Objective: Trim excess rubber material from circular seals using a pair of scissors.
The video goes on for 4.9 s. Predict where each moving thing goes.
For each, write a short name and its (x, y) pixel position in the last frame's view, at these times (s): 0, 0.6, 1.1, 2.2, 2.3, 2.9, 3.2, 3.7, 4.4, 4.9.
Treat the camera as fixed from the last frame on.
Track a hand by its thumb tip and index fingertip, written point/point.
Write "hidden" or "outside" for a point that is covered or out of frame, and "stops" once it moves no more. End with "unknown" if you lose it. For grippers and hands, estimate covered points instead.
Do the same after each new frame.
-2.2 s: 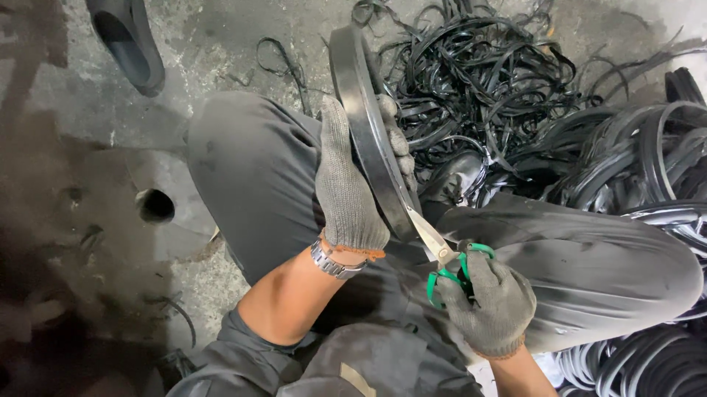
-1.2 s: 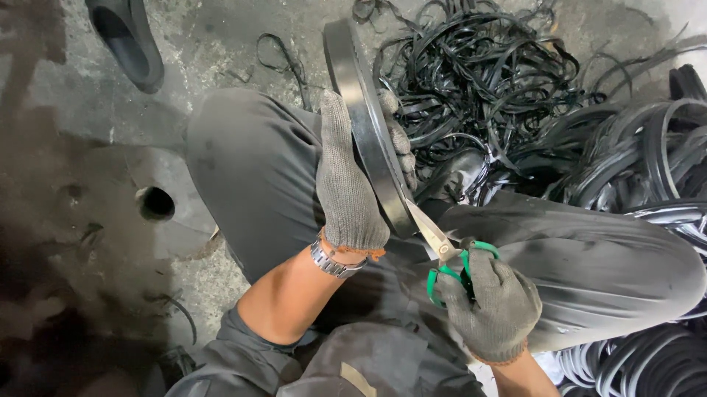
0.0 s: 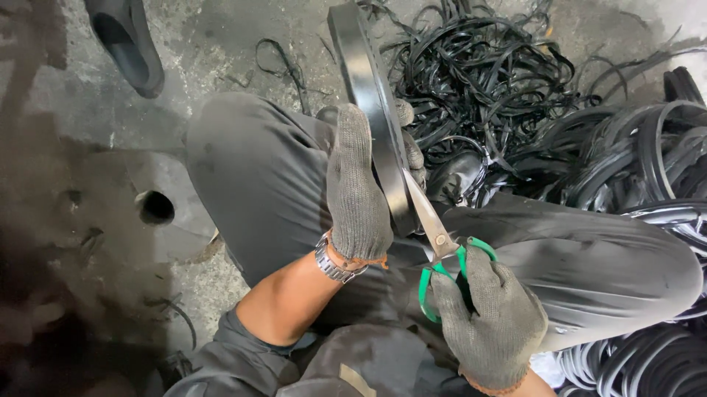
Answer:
green-handled scissors: (443, 247) (448, 237) (484, 152) (451, 244) (449, 251) (443, 252) (440, 249) (437, 245) (434, 236) (441, 213)
black rubber ring seal: (376, 119) (382, 111) (401, 115) (365, 120) (366, 120) (375, 128) (376, 125) (372, 123) (371, 114) (386, 113)
left hand: (357, 120)/(402, 120) (374, 151)/(377, 124) (400, 148)/(416, 153) (323, 85)/(385, 80) (320, 86)/(381, 77) (328, 85)/(389, 76) (335, 84)/(396, 81) (338, 106)/(390, 93) (347, 108)/(392, 99) (364, 120)/(401, 114)
right hand: (438, 276)/(469, 244) (440, 270)/(471, 238) (476, 193)/(473, 173) (446, 267)/(460, 243) (445, 273)/(466, 245) (437, 271)/(468, 239) (435, 272)/(465, 237) (432, 270)/(461, 239) (427, 267)/(456, 238) (436, 245)/(462, 215)

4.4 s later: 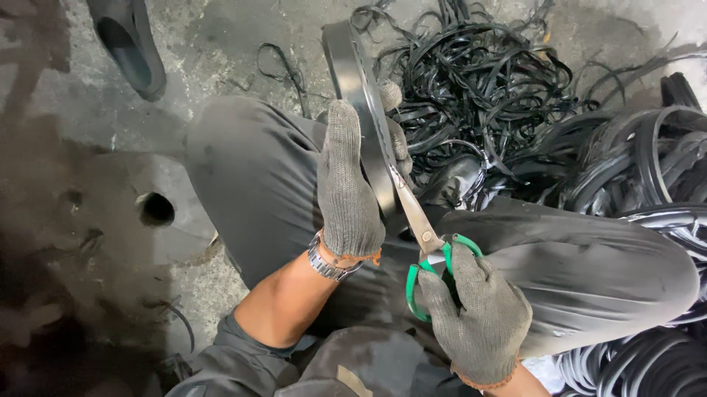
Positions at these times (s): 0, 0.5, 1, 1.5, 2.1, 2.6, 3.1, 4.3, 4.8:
green-handled scissors: (431, 243) (437, 220) (464, 182) (438, 214) (448, 261) (447, 256) (445, 253) (441, 241) (440, 236)
black rubber ring seal: (367, 121) (382, 121) (392, 137) (392, 141) (374, 137) (375, 136) (373, 132) (377, 125) (377, 121)
left hand: (342, 116)/(388, 106) (360, 128)/(397, 121) (373, 139)/(423, 135) (350, 106)/(408, 105) (330, 98)/(391, 97) (340, 98)/(398, 101) (341, 102)/(393, 98) (361, 120)/(398, 110) (369, 131)/(399, 120)
right hand: (424, 273)/(453, 244) (433, 252)/(458, 222) (446, 217)/(454, 189) (416, 248)/(441, 218) (442, 282)/(466, 252) (440, 276)/(468, 245) (441, 276)/(467, 243) (436, 271)/(465, 238) (434, 267)/(464, 237)

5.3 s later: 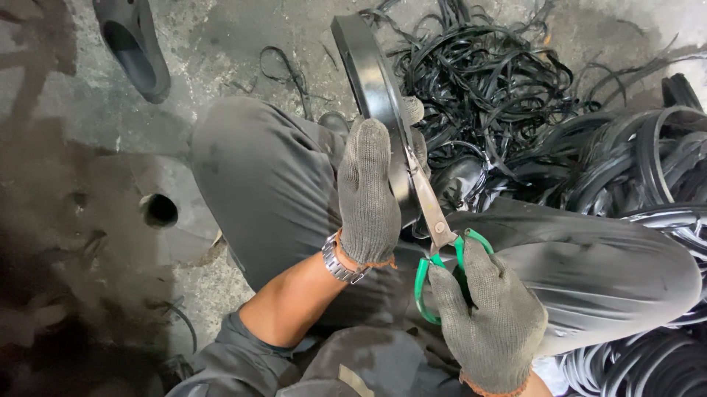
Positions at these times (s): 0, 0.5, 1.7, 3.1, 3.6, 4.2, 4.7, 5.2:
green-handled scissors: (442, 236) (447, 232) (455, 235) (441, 246) (448, 235) (492, 174) (433, 223) (442, 260)
black rubber ring seal: (382, 119) (389, 121) (377, 140) (376, 119) (390, 119) (408, 130) (394, 150) (371, 125)
left hand: (381, 143)/(396, 128) (390, 156)/(401, 135) (336, 97)/(392, 93) (368, 119)/(400, 109) (387, 131)/(406, 119) (420, 157)/(441, 138) (346, 110)/(398, 102) (330, 101)/(392, 95)
right hand: (431, 270)/(466, 240) (438, 264)/(469, 234) (439, 262)/(460, 242) (434, 274)/(462, 245) (441, 268)/(467, 238) (472, 209)/(473, 192) (412, 252)/(438, 222) (440, 282)/(461, 256)

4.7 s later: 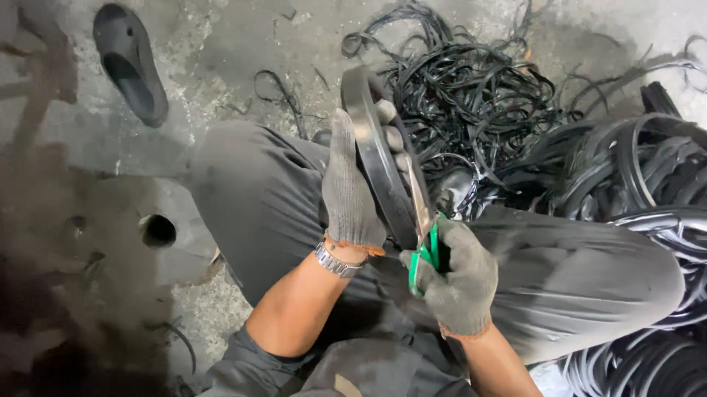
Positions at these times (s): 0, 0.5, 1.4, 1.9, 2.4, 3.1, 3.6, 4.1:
green-handled scissors: (424, 226) (435, 263) (432, 255) (428, 248) (462, 213) (445, 263) (432, 263) (433, 256)
black rubber ring seal: (381, 157) (357, 133) (364, 136) (359, 127) (388, 134) (372, 134) (358, 131) (368, 135)
left hand: (332, 120)/(383, 111) (316, 112)/(376, 104) (327, 114)/(387, 109) (345, 128)/(384, 122) (375, 166)/(382, 150) (345, 132)/(400, 134) (323, 116)/(385, 118) (333, 118)/(392, 124)
right hand: (405, 255)/(428, 225) (435, 284)/(454, 257) (428, 280)/(451, 252) (422, 278)/(449, 246) (459, 241)/(477, 210) (445, 285)/(458, 262) (432, 286)/(450, 259) (427, 276)/(452, 249)

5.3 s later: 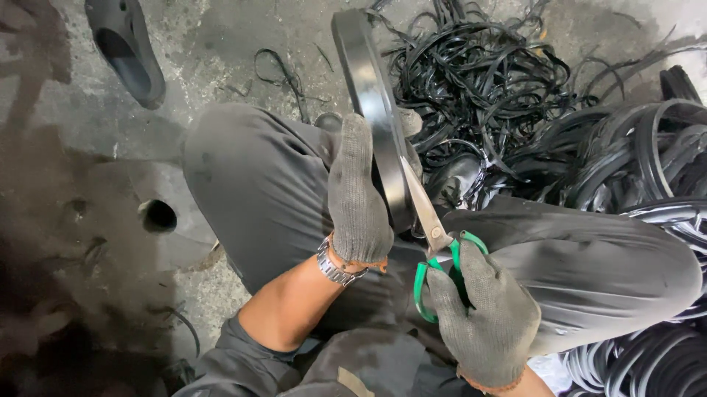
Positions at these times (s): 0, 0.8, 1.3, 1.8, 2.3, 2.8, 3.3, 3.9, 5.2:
green-handled scissors: (439, 240) (468, 224) (438, 253) (440, 246) (446, 238) (472, 225) (441, 252) (449, 247) (439, 246)
black rubber ring seal: (377, 119) (397, 141) (374, 133) (377, 124) (387, 119) (390, 139) (372, 131) (376, 126) (368, 128)
left hand: (352, 135)/(389, 126) (371, 125)/(410, 125) (343, 118)/(394, 115) (355, 118)/(392, 118) (366, 133)/(390, 122) (361, 118)/(412, 109) (342, 116)/(400, 123) (358, 123)/(402, 127) (349, 133)/(378, 121)
right hand: (432, 271)/(461, 240) (467, 254)/(483, 225) (432, 273)/(459, 247) (430, 270)/(460, 242) (436, 265)/(469, 236) (472, 255)/(484, 228) (436, 274)/(461, 246) (442, 270)/(466, 241) (429, 269)/(461, 239)

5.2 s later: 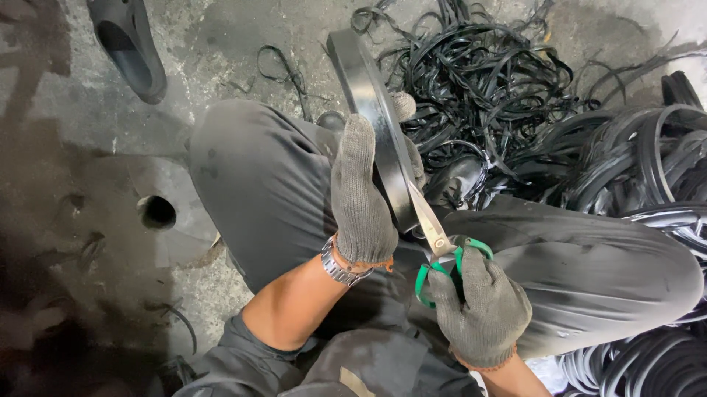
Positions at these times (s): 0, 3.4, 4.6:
green-handled scissors: (442, 248) outside outside
black rubber ring seal: hidden (619, 282) outside
left hand: (357, 132)/(387, 121) (335, 186)/(336, 155) (626, 145)/(631, 22)
right hand: (431, 271)/(464, 242) outside outside

